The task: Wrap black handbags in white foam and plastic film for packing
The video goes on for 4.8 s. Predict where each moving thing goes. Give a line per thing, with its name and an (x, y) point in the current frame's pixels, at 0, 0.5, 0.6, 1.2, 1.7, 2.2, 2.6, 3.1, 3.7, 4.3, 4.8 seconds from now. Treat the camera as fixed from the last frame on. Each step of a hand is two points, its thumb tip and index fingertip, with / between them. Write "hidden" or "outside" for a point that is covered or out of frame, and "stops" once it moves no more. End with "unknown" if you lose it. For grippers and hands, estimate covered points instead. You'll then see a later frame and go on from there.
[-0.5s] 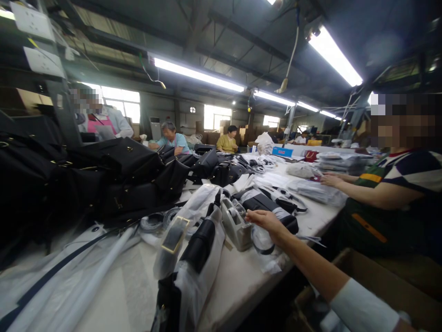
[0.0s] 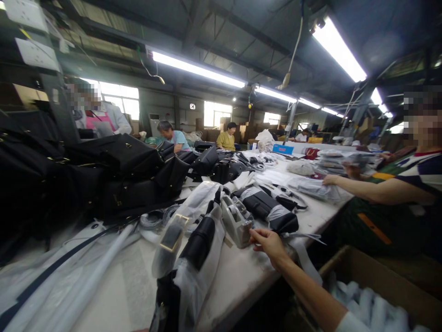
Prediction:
black handbag wrapped in white foam: hidden (191, 257) (188, 253) (181, 262) (179, 261) (188, 258) (193, 254) (189, 250) (184, 253) (172, 326) (170, 299)
piece of clear tape: (250, 232) (207, 317) outside (147, 329) outside hidden hidden hidden hidden hidden hidden
right hand: (249, 229)/(251, 235) (205, 309)/(207, 323) outside (143, 324)/outside outside outside outside outside outside (142, 320)/outside outside

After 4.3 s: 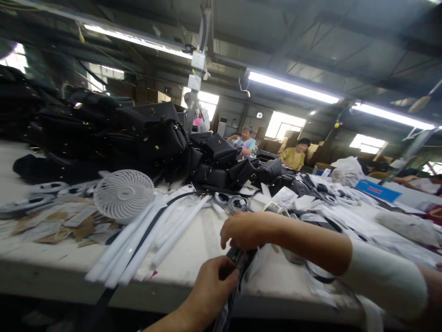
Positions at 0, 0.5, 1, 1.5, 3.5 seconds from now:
black handbag wrapped in white foam: (253, 258) (253, 245) (254, 241) (260, 217) (244, 225)
left hand: (239, 272)/(237, 278) (237, 272)/(237, 277) (236, 273)/(236, 276) (239, 266)/(234, 275) (217, 209)/(214, 197)
right hand: (237, 244)/(226, 256) (237, 259)/(233, 256) (237, 260)/(234, 252) unknown

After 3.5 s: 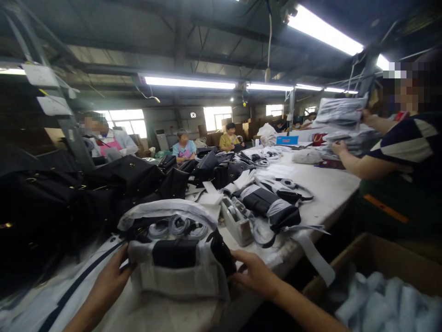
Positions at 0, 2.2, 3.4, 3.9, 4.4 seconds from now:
black handbag wrapped in white foam: (176, 254) (166, 260) hidden hidden (146, 279)
small translucent plastic film sheet: (272, 258) (272, 258) (268, 256) (263, 253) (260, 276)
left hand: (135, 258)/(133, 242) (196, 286)/(195, 271) unknown
right hand: (231, 280)/(220, 255) (194, 311)/(199, 281) (270, 254)/(266, 255) (266, 253)/(263, 256) (264, 269)/(254, 272)

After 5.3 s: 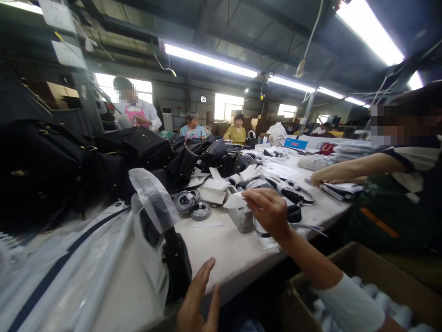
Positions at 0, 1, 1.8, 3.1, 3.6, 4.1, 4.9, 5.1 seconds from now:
black handbag wrapped in white foam: (162, 244) (162, 244) (162, 244) (162, 244) (158, 236) stops
small translucent plastic film sheet: (236, 204) (223, 262) (236, 233) hidden outside outside outside outside
left hand: (213, 285)/(209, 262) (217, 257)/(208, 236) (212, 278)/(215, 261) unknown
right hand: (245, 201)/(240, 198) (225, 232)/(222, 230) (230, 223)/(226, 223) (209, 276)/(202, 275) (181, 304)/(185, 312) (172, 314)/(173, 321) (170, 321)/(172, 329) (172, 318)/(175, 328)

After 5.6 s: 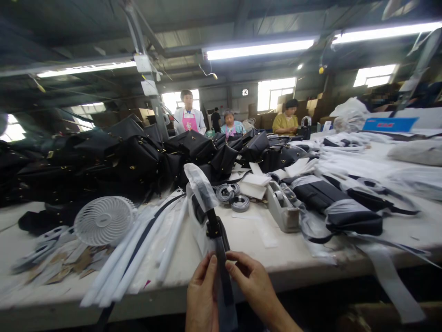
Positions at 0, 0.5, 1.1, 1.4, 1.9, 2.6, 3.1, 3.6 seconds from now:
black handbag wrapped in white foam: (206, 214) (203, 212) (199, 211) (195, 210) (190, 208) stops
small translucent plastic film sheet: (222, 281) (217, 269) (206, 269) (202, 265) (196, 263) (195, 274) (196, 267) (194, 260)
left hand: (217, 258)/(214, 252) (210, 237)/(203, 236) (203, 244)/(204, 245) (198, 244)/(197, 245) (193, 249)/(199, 245) (192, 252)/(201, 251) (195, 251)/(198, 253) (189, 257)/(193, 254)
right hand: (226, 262)/(222, 257) (214, 239)/(214, 252) (205, 244)/(205, 255) (200, 245)/(202, 256) (195, 243)/(200, 260) (196, 247)/(200, 262) (195, 245)/(199, 262) (190, 243)/(195, 263)

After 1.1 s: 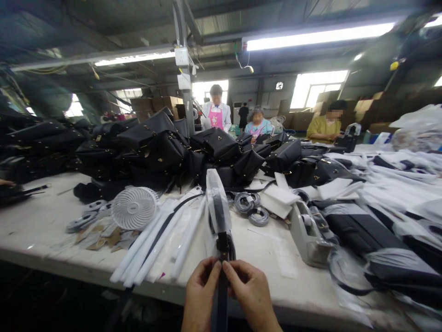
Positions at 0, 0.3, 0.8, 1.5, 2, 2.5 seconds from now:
black handbag wrapped in white foam: (219, 223) (214, 221) (207, 219) stops
small translucent plastic film sheet: (220, 290) (216, 284) (211, 282) (209, 291) (211, 285) (209, 276)
left hand: (220, 263)/(219, 260) (215, 261)/(213, 259) (210, 268)/(216, 262) (209, 268)/(216, 265) (212, 268)/(213, 269) (205, 272)/(208, 269)
right hand: (222, 264)/(220, 273) (217, 263)/(216, 272) (213, 261)/(215, 276) (213, 263)/(214, 277) (212, 262)/(214, 278) (208, 259)/(210, 278)

